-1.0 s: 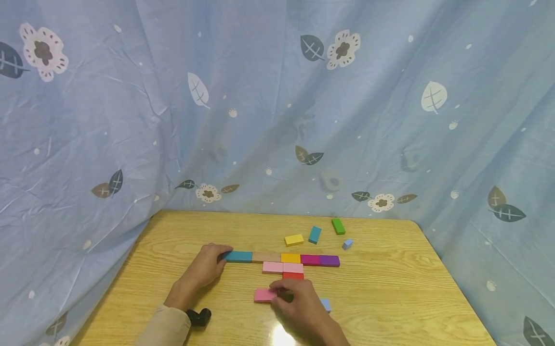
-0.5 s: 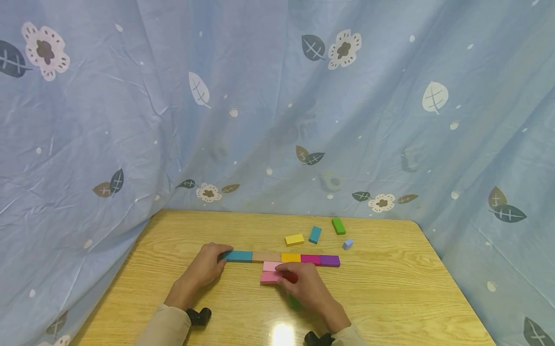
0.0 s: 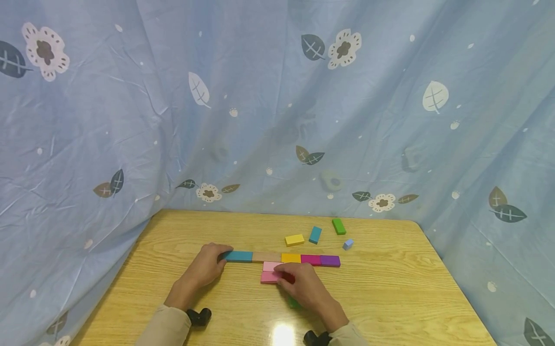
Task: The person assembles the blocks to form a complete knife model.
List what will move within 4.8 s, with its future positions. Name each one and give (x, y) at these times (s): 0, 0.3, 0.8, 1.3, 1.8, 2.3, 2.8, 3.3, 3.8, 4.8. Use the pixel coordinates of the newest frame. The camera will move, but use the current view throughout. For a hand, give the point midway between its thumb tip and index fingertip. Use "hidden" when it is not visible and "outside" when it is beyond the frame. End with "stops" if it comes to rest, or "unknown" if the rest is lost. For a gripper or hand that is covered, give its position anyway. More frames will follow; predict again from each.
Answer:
light green rectangular block: (296, 302) (296, 302) (296, 302) (296, 302) (296, 302) (296, 302) (296, 302) (296, 302) (300, 300) (274, 292)
right hand: (276, 279) (276, 280) (274, 281) (273, 281) (276, 280) (300, 288) (317, 296) (312, 300) (310, 301) (283, 293)

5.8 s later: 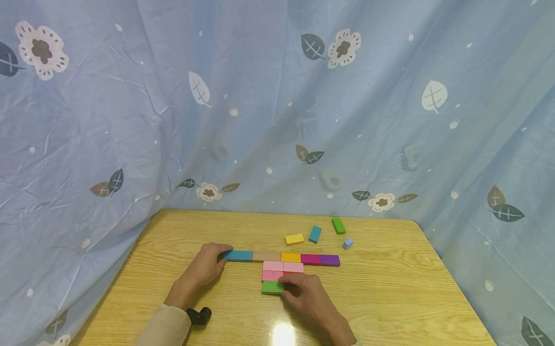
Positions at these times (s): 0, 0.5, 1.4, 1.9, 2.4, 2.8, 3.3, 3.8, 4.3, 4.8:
left hand: (230, 256) (230, 256) (230, 256) (230, 256) (230, 253) (258, 271) (273, 283) stops
right hand: (281, 291) (280, 290) (278, 289) (279, 290) (295, 277) (330, 256) (351, 233) (346, 227) (346, 228) (352, 228)

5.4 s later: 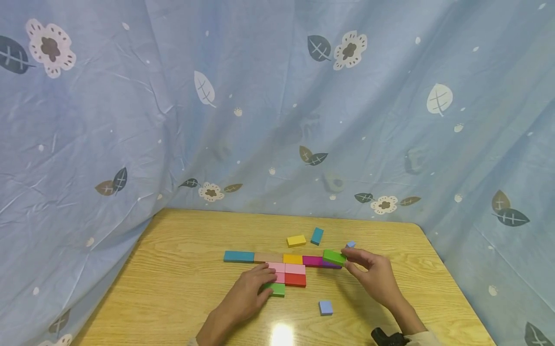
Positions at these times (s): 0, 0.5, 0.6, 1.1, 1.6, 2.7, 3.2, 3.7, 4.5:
green rectangular block: (335, 258) (315, 282) (313, 283) (299, 288) stops
left hand: (277, 285) (276, 287) (276, 287) (276, 288) (276, 287) (276, 287) (287, 285) (292, 291) (291, 292)
right hand: (344, 259) (325, 281) (322, 282) (309, 289) (306, 290) (303, 294) (320, 251) (325, 233) (328, 237)

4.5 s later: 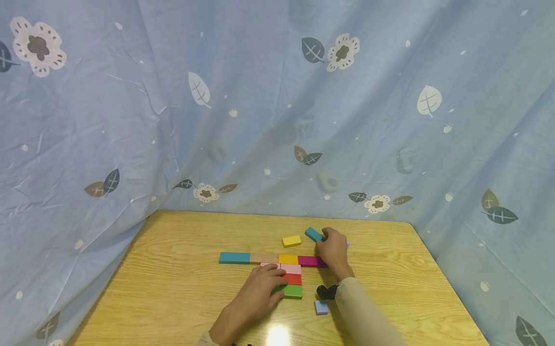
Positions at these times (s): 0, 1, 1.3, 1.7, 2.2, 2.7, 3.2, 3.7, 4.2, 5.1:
short teal rectangular block: (315, 235) (313, 236) (323, 241) (330, 260) (319, 266) (313, 269) stops
right hand: (323, 237) (322, 235) (332, 243) (340, 260) (327, 266) (322, 268) (319, 269) (318, 270) (316, 270) (304, 237)

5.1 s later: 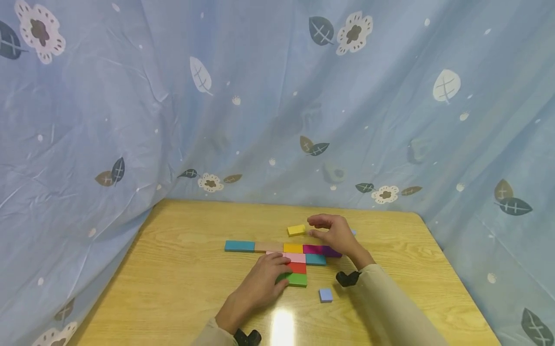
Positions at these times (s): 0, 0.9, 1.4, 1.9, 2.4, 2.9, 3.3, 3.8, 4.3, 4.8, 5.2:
yellow rectangular block: (297, 230) (296, 230) (308, 231) (339, 257) (332, 263) (321, 267) (318, 269) stops
right hand: (310, 229) (304, 228) (316, 231) (349, 257) (342, 264) (330, 268) (326, 270) (325, 271) (325, 272) (324, 271) (330, 261)

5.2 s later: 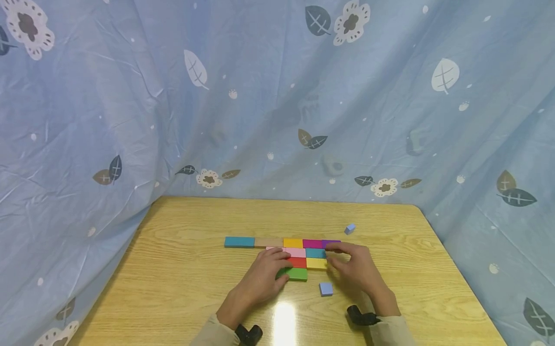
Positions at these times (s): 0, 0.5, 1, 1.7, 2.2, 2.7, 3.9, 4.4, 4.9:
small light blue block: (350, 229) (350, 229) (350, 229) (349, 230) (353, 235) (366, 255) (333, 254) stops
right hand: (330, 255) (354, 233) (355, 225) (353, 226) (358, 233) (371, 257) (336, 254) stops

